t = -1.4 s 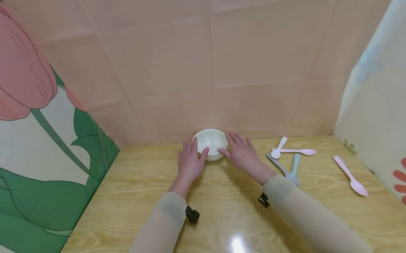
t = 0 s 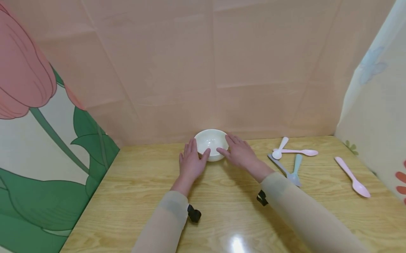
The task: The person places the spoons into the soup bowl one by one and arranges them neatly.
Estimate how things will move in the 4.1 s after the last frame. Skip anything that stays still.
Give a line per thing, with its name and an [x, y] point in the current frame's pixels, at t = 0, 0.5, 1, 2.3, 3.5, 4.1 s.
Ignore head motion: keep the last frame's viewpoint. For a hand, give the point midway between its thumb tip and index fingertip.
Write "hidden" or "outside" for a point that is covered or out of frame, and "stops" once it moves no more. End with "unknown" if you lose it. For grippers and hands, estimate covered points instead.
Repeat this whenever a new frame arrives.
white soup bowl: [211, 145] [212, 147] [216, 151] [226, 164] [230, 168] [231, 169]
right hand: [230, 142] [232, 144] [235, 149] [246, 164] [280, 140] [290, 140]

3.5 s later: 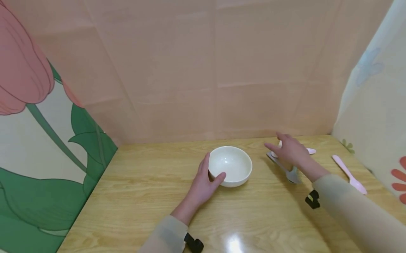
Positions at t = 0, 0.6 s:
right hand: [279, 138] [289, 139]

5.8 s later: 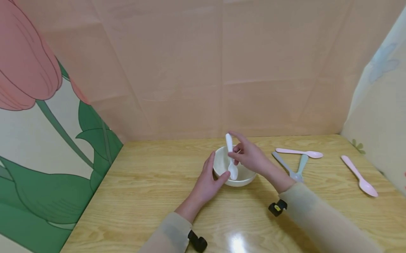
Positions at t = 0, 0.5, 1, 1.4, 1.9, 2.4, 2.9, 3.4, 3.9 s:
right hand: [237, 143] [234, 146] [233, 148] [234, 148] [239, 144] [257, 139] [276, 138] [285, 144] [290, 150]

